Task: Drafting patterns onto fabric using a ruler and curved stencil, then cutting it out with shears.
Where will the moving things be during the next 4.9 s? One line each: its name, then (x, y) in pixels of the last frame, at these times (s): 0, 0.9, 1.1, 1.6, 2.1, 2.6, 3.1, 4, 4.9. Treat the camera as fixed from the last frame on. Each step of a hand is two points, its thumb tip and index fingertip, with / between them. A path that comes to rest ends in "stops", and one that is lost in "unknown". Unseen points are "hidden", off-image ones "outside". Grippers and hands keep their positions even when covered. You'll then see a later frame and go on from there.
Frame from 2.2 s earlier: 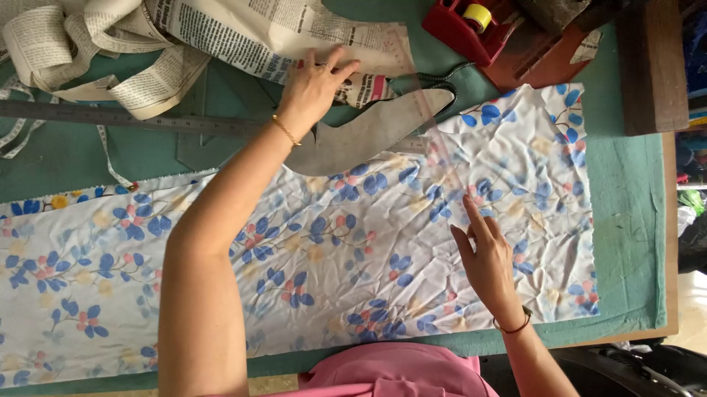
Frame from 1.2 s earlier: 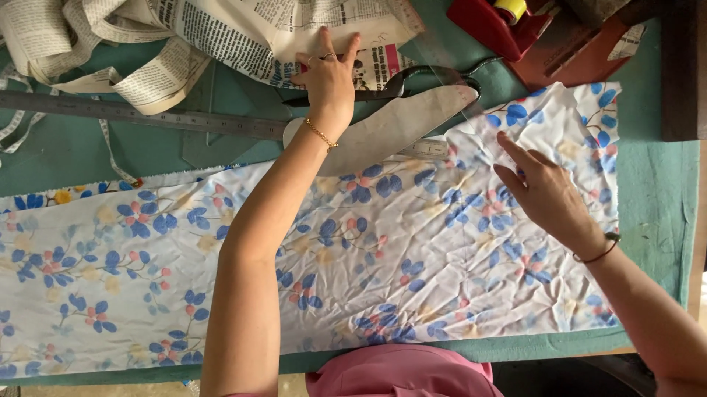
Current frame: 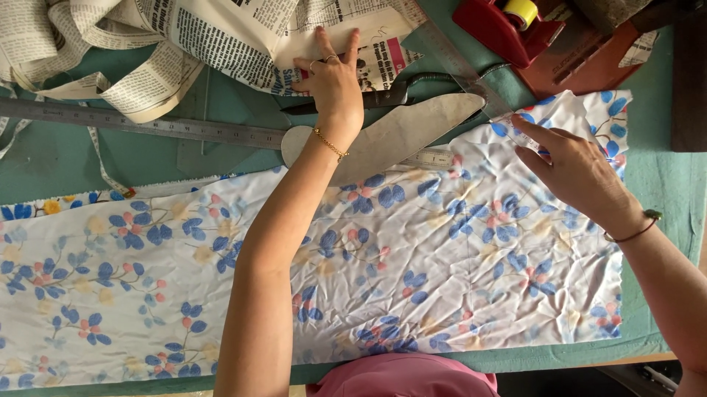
clear ruler with red markings: (453, 61) (543, 193) (586, 302) (617, 381) (623, 394) outside (631, 396) outside outside
blue pen: hidden hidden hidden outside outside hidden hidden hidden (654, 341)
newspaper pattern piece: (282, 42) (264, 21) (288, 36) stops
left hand: (334, 79)/(351, 28) (348, 87)/(344, 14) (405, 149)/(420, 85) (561, 324)/(593, 293) (580, 322)/(589, 286) (582, 325)/(593, 289) stops
right hand: (520, 151)/(513, 117) (541, 236)/(566, 200) (570, 312)/(595, 291) outside outside outside outside/(641, 395) outside/(683, 396) (654, 332)/(648, 336)

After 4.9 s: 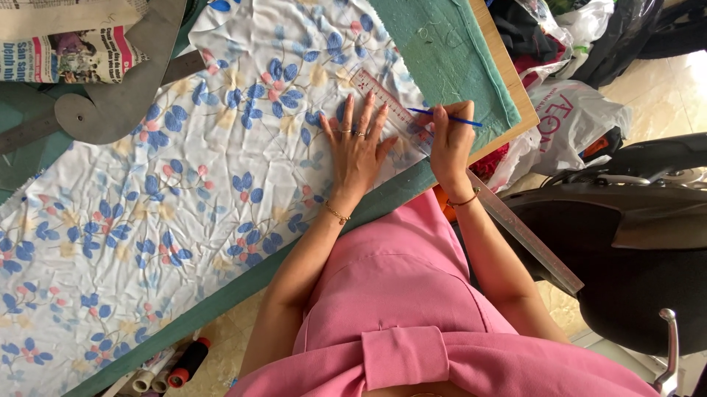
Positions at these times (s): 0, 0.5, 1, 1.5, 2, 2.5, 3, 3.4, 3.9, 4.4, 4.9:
blue pen: (445, 116) (441, 118) (445, 117) (400, 67) (397, 50) (465, 53) (468, 79) (448, 105) (446, 108) (410, 71) (399, 64)
right hand: (439, 108)/(441, 115) (436, 108)/(438, 114) (437, 107)/(439, 113) (393, 60)/(398, 65) (388, 40)/(394, 47) (464, 40)/(460, 49) (472, 65)/(466, 74) (443, 93)/(443, 102) (441, 97)/(442, 104) (405, 63)/(406, 68) (394, 54)/(397, 58)

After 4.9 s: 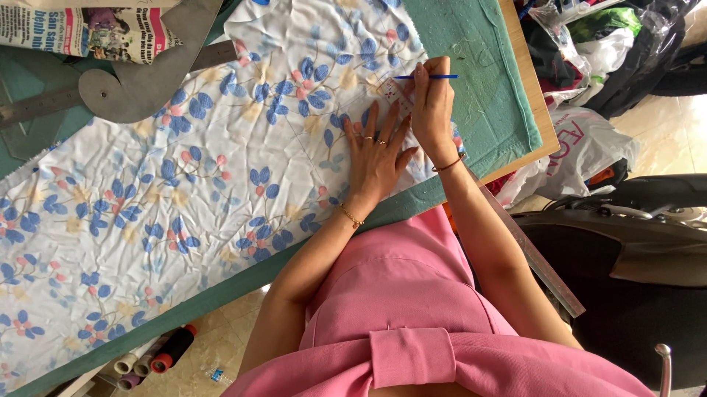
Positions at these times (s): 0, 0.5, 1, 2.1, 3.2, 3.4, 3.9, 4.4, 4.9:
clear ruler with red markings: (482, 194) (482, 194) (481, 199) (325, 161) (317, 163) (316, 162) (313, 160) (300, 162) (296, 153)
blue pen: (425, 77) (473, 102) (498, 227) (539, 46) (451, 62) (472, 48) (467, 48) (474, 45) (410, 83)
left hand: (416, 149)/(407, 118) (416, 149)/(408, 117) (419, 149)/(409, 111) (293, 191)/(281, 187) (294, 180)/(281, 176) (294, 178)/(281, 175) (290, 178)/(276, 175) (284, 176)/(270, 173) (277, 165)/(262, 161)
right hand: (421, 67)/(424, 71) (463, 82)/(457, 86) (490, 232)/(499, 206) (543, 27)/(517, 30) (442, 58)/(448, 63) (464, 42)/(469, 49) (455, 43)/(464, 50) (462, 39)/(469, 46) (393, 89)/(408, 91)

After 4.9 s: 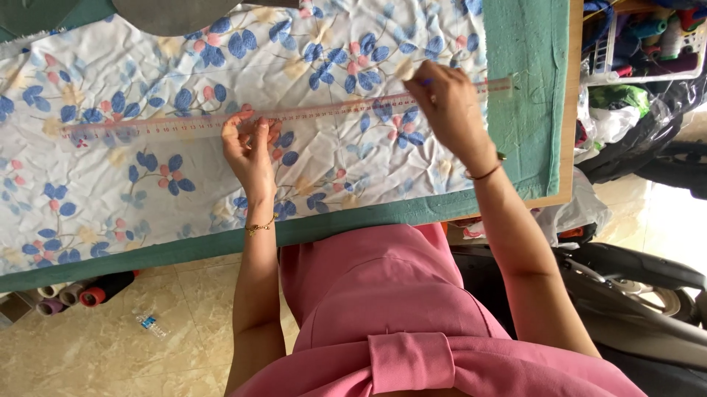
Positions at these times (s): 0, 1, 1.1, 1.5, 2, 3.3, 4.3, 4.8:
clear ruler with red markings: (287, 115) (291, 95) (289, 95) (289, 91) (308, 144) (291, 146) (297, 161) (304, 152)
blue pen: (424, 83) (372, 95) (371, 98) (347, 103) (463, 182) (410, 15) (362, 27) (429, 8)
left hand: (263, 121)/(249, 111) (265, 96)/(254, 86) (262, 95)/(252, 84) (262, 87)/(256, 77) (255, 132)/(254, 123) (385, 162)/(375, 154) (396, 139)/(366, 116) (396, 138)/(367, 113)
right hand: (405, 83)/(419, 90) (360, 90)/(374, 102) (356, 92)/(369, 104) (336, 93)/(346, 105) (452, 170)/(443, 153) outside/(386, 2) (346, 27)/(350, 33) unknown

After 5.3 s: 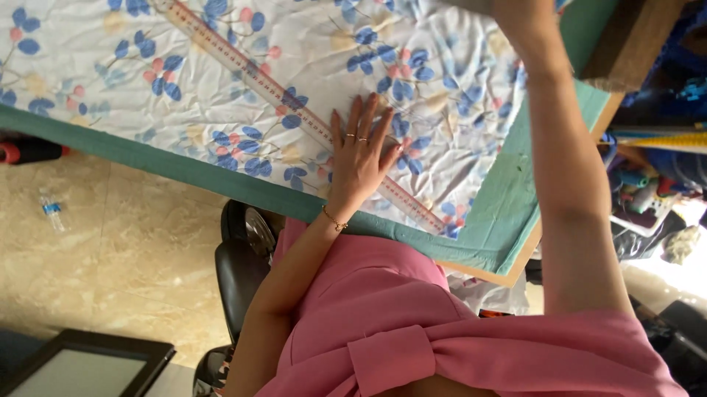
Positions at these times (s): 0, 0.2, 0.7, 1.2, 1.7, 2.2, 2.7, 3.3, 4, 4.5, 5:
blue pen: (555, 85) (577, 94) (559, 128) (554, 124) (551, 123) (550, 126) (535, 178) (411, 149) (391, 132) (376, 119) (462, 188)
grey curved stencil: hidden (478, 71) (475, 115) (468, 115) (466, 115) (466, 117) (463, 110) (467, 112) (461, 113) stops
left hand: (400, 146)/(388, 108) (403, 146)/(393, 108) (403, 145)/(401, 112) (395, 131)/(407, 102) (396, 130)/(408, 102) (403, 130)/(415, 106) (425, 104)/(452, 88) (426, 106)/(466, 121) (419, 110)/(459, 123) stops

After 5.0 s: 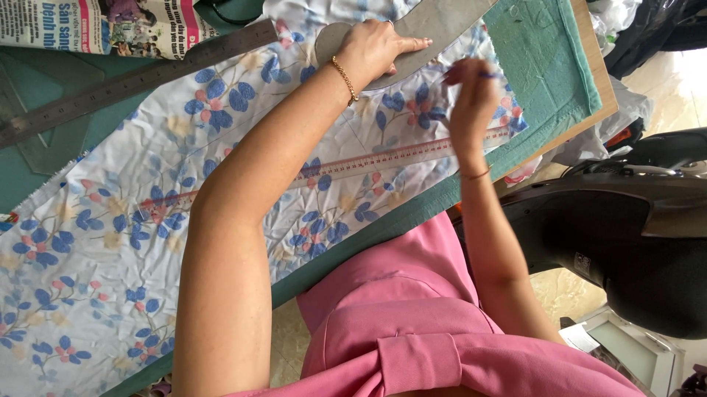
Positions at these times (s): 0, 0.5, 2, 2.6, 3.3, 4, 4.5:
blue pen: (486, 75) (500, 13) hidden outside outside outside outside
grey curved stencil: (420, 33) (429, 26) hidden outside stops
left hand: (390, 69)/(426, 41) (396, 72)/(406, 39) (482, 137)/(475, 122) (465, 192)/(451, 186) (573, 77)/(542, 71) (559, 39)/(512, 8) (554, 32)/(497, 14)
right hand: (470, 67)/(455, 71) (487, 12)/outside unknown

